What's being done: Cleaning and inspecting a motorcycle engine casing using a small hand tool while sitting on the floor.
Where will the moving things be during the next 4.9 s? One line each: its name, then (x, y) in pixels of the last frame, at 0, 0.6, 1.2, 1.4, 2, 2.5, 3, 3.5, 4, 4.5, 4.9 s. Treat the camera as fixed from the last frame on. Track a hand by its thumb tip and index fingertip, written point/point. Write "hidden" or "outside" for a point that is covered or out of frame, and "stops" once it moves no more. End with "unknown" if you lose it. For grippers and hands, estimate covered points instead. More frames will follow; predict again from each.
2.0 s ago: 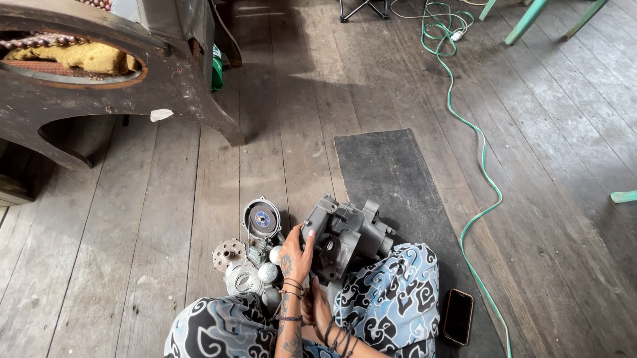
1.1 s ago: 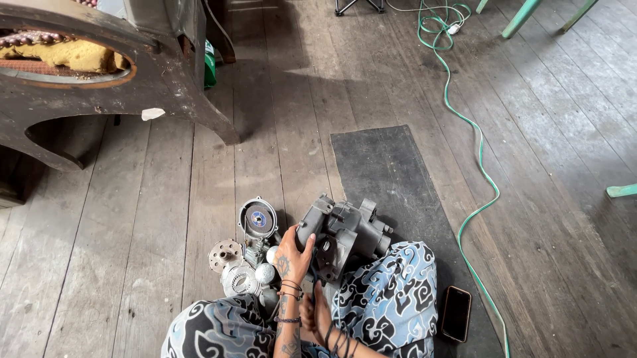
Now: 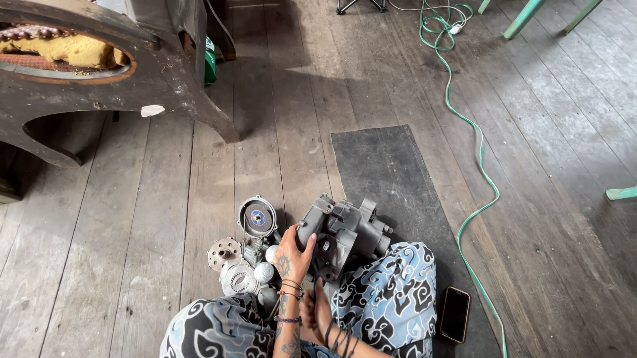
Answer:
left hand: (313, 236)/(298, 226) (313, 236)/(298, 226) (313, 237)/(299, 227) (313, 237)/(299, 226) (314, 237)/(300, 227) (315, 238)/(301, 227) (310, 234)/(302, 227) (312, 234)/(302, 226) (314, 235)/(302, 226) (313, 235)/(302, 227) (295, 227)/(300, 220)
right hand: (323, 278)/(310, 304) (321, 286)/(314, 316) (320, 287)/(314, 316) (322, 282)/(314, 310) (323, 280)/(311, 303) (318, 285)/(308, 312) (316, 285)/(292, 299) (321, 289)/(315, 318) (324, 285)/(319, 314) (321, 292)/(316, 322) (327, 279)/(320, 309)

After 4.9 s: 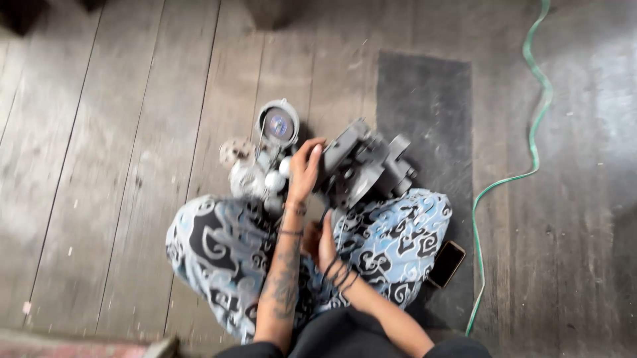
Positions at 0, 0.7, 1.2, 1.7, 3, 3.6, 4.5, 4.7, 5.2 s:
grey metal engine casing: (362, 167) (340, 170) (340, 170) (347, 167) (329, 166) (347, 157) (346, 165) (342, 166) (339, 167)
small blue-handled brush: hidden (363, 153) (355, 159) (352, 162) (334, 163) (308, 178) (337, 171) (359, 150) (353, 134)
left hand: (318, 149)/(325, 143) (312, 157)/(312, 154) (313, 155)/(315, 154) (316, 152)/(318, 153) (287, 167)/(303, 157) (273, 174)/(307, 150) (298, 159)/(307, 154) (302, 159)/(309, 155) (303, 166)/(311, 158)
right hand: (332, 210)/(317, 234) (370, 166)/(369, 158) (359, 169)/(353, 158) (361, 171)/(352, 163) (332, 164)/(330, 158) (316, 182)/(316, 179) (336, 170)/(335, 165) (349, 152)/(349, 148) (349, 136)/(349, 133)

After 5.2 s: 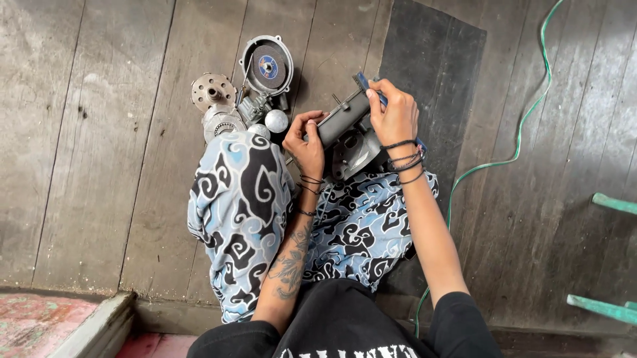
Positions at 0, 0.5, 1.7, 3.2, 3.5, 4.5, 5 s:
grey metal engine casing: (352, 129) (349, 131) (368, 137) (370, 139) (376, 136) (404, 134) (399, 133)
small blue-handled brush: (376, 94) (379, 100) (331, 146) (347, 152) (364, 133) (410, 157) (371, 156)
left hand: (311, 121)/(323, 114) (311, 120)/(322, 115) (298, 121)/(314, 118) (295, 123)/(316, 115) (300, 121)/(320, 114) (367, 111)/(369, 97) (383, 108)/(378, 89)
right hand: (371, 96)/(372, 93) (376, 103)/(375, 100) (330, 148)/(330, 144) (345, 154)/(343, 151) (362, 136)/(357, 136) (406, 160)/(412, 150) (367, 162)/(375, 151)

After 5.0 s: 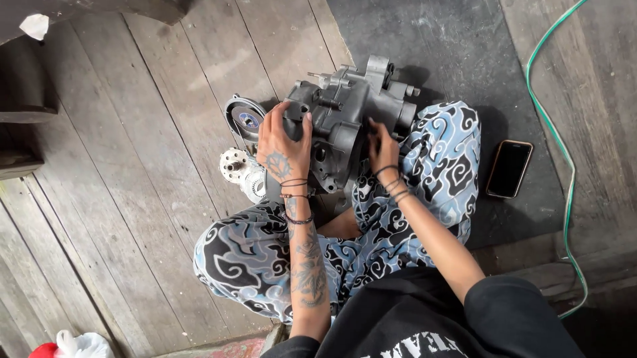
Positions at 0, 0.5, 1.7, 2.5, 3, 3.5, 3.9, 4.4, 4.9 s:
grey metal engine casing: (343, 117) (340, 115) (337, 118) (341, 119) (338, 120) (332, 130) (325, 131) (326, 135) (331, 132)
small blue-handled brush: (369, 127) (366, 127) (406, 148) (392, 144) (398, 149) (399, 126) (343, 107) (348, 99) (360, 102)
right hand: (371, 135)/(369, 120) (366, 137)/(362, 123) (355, 136)/(351, 136) (346, 130)/(341, 129) (346, 134)/(342, 135) (349, 121)/(340, 117) (350, 111)/(344, 110) (355, 101)/(350, 98) (367, 105)/(361, 100)

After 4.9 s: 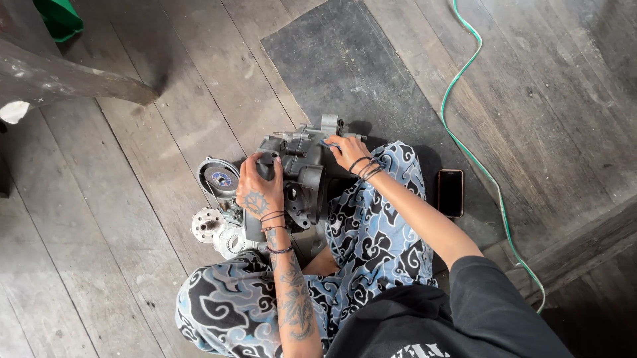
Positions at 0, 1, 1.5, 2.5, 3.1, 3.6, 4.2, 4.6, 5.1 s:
small blue-handled brush: (326, 145) (331, 165) (343, 135) (316, 132) (317, 132) (315, 136) (326, 143) (322, 126) (318, 126)
right hand: (333, 146)/(328, 143) (335, 165)/(332, 161) (342, 139)/(340, 131) (318, 136)/(316, 134) (318, 137)/(316, 134) (316, 140)/(314, 137) (326, 144)/(324, 142) (323, 135)/(322, 133) (319, 129)/(318, 128)

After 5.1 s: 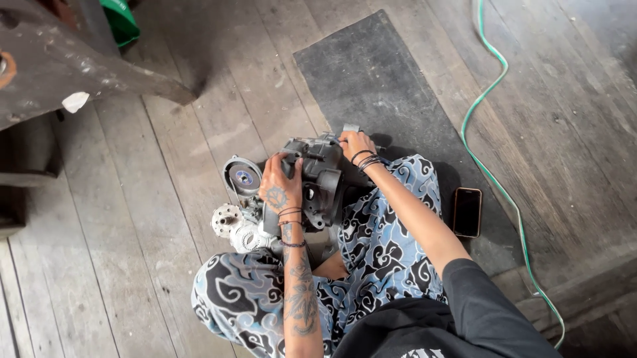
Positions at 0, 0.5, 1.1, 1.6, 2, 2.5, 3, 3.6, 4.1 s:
grey metal engine casing: (317, 175) (313, 176) (318, 174) (319, 173) (321, 172) (317, 172) (315, 170) (304, 174) (308, 172)
small blue-handled brush: (340, 141) (348, 137) (352, 142) (352, 146) (403, 159) (381, 140) (378, 138) (389, 147) hidden
left hand: (301, 161)/(286, 157) (299, 159)/(284, 156) (304, 162)/(288, 157) (301, 160)/(287, 157) (301, 160)/(287, 156) (300, 158)/(285, 156) (301, 157)/(285, 155) (291, 155)/(275, 154) (293, 153)/(276, 147)
right hand: (341, 145)/(340, 143) (347, 139)/(347, 136) (351, 144)/(348, 141) (356, 149)/(354, 145) (368, 173)/(366, 170) (364, 165)/(362, 162) (361, 163)/(359, 161) (360, 161)/(364, 159) (362, 184)/(358, 176)

